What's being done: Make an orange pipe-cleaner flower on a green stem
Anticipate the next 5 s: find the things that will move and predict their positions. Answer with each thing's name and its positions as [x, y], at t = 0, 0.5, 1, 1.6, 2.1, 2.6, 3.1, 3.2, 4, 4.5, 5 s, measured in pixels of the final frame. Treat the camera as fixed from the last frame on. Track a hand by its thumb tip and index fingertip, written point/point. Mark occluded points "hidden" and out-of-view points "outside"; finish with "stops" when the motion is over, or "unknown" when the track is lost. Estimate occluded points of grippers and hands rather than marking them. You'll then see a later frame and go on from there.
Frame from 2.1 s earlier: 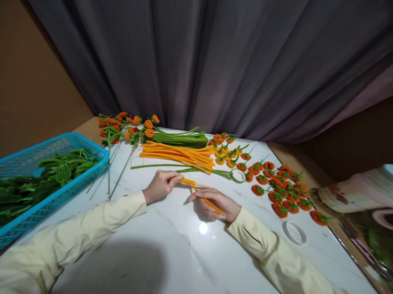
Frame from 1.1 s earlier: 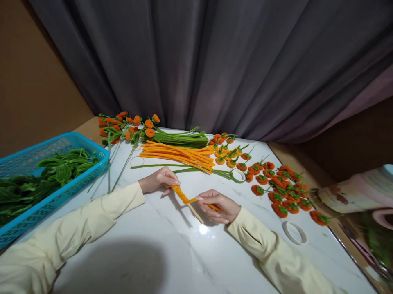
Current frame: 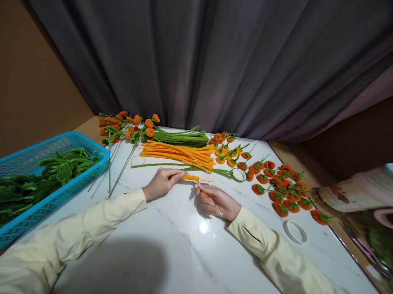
orange pipe cleaner: [193, 178] [190, 185] [187, 188] [185, 196] [187, 194] [192, 184] [192, 178] [191, 179] [184, 192] [185, 196] [193, 180]
thin wooden stick: [201, 180] [198, 188] [195, 192] [194, 204] [198, 204] [204, 189] [202, 181] [201, 183] [193, 200] [196, 208] [206, 184]
left hand: [183, 174]/[186, 175] [184, 177]/[183, 182] [183, 179]/[180, 186] [182, 185]/[179, 192] [182, 181]/[183, 189] [184, 175]/[190, 179] [183, 173]/[185, 176] [183, 174]/[183, 177] [182, 182]/[178, 188] [181, 183]/[178, 191] [184, 173]/[191, 176]
right hand: [199, 186]/[197, 192] [200, 192]/[193, 199] [199, 193]/[195, 203] [199, 196]/[199, 205] [200, 197]/[206, 208] [201, 190]/[205, 199] [200, 186]/[196, 190] [199, 187]/[193, 191] [199, 199]/[200, 210] [200, 201]/[202, 211] [202, 187]/[202, 194]

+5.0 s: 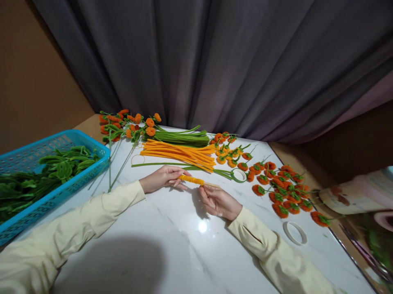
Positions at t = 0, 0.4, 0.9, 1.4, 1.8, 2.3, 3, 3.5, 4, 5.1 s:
orange pipe cleaner: [193, 180] [195, 176] [192, 180] [189, 183] [185, 200] [187, 204] [193, 182] [196, 179] [198, 181] [193, 182]
thin wooden stick: [206, 184] [206, 180] [202, 181] [199, 189] [197, 213] [203, 214] [209, 177] [208, 178] [210, 180] [205, 186]
left hand: [185, 172]/[191, 176] [185, 174]/[188, 173] [183, 175]/[185, 178] [184, 177]/[181, 183] [182, 189]/[173, 195] [183, 195]/[176, 206] [190, 180]/[183, 191] [186, 179]/[183, 188] [191, 183]/[184, 189] [184, 180]/[185, 179]
right hand: [202, 187]/[202, 194] [203, 181]/[201, 186] [201, 184]/[199, 189] [201, 191]/[202, 201] [200, 208]/[207, 218] [205, 206]/[213, 216] [206, 181]/[204, 191] [205, 179]/[203, 190] [207, 182]/[205, 191] [206, 187]/[202, 198]

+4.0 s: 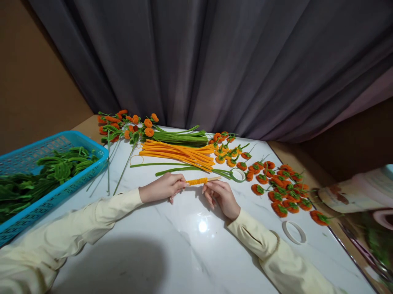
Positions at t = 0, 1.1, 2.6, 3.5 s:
orange pipe cleaner: [196, 181] [192, 182] [196, 197] [192, 177]
thin wooden stick: [209, 180] [204, 186] [203, 199] [200, 187]
left hand: [190, 183]/[183, 189] [183, 180]/[184, 180] [190, 199]/[195, 197] [185, 159]/[190, 163]
right hand: [206, 182]/[204, 191] [205, 187]/[201, 198] [194, 199]/[197, 203] [197, 189]/[200, 197]

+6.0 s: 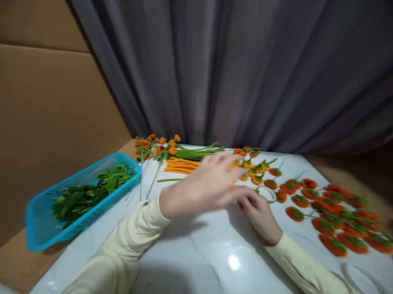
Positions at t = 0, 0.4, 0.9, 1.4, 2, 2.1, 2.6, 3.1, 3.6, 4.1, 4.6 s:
orange pipe cleaner: hidden [230, 189] [223, 189] [229, 195] [229, 203] [228, 205] [225, 207] [228, 212] [226, 264] [227, 283] [225, 278]
left hand: [253, 195]/[250, 179] [223, 186]/[214, 197] [213, 189]/[211, 192] [210, 195]/[219, 200] [219, 204]/[222, 211] [220, 206]/[220, 214] [219, 210]/[215, 222] [217, 213]/[226, 215] [218, 261]/[208, 264] [218, 284]/[210, 279] [218, 276]/[214, 266]
right hand: [236, 189]/[235, 195] [241, 195]/[239, 194] [251, 198]/[241, 198] [259, 202]/[239, 196] [241, 204]/[230, 200] [241, 205]/[230, 202] [233, 211]/[224, 207] [224, 221]/[234, 225] [220, 279]/[237, 284] outside outside/[231, 291]

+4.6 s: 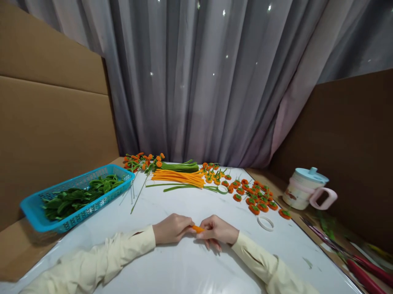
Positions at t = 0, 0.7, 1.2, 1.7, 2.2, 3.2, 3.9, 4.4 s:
orange pipe cleaner: [197, 229] [190, 216] [189, 212] [189, 214] [188, 215] stops
left hand: [193, 229]/[191, 229] [185, 218]/[184, 220] [180, 212]/[186, 203] [183, 213]/[186, 210] [186, 216]/[180, 219] stops
right hand: [197, 235]/[201, 237] [185, 222]/[189, 222] [194, 219]/[182, 213] [196, 223]/[183, 214] [194, 220]/[188, 210] [191, 221]/[192, 221] stops

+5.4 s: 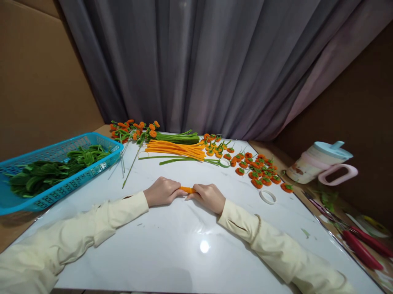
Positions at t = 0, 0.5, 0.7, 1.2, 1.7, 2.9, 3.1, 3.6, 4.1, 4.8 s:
right hand: [186, 195]/[196, 194] [191, 194]/[194, 195] [190, 193]/[194, 195] stops

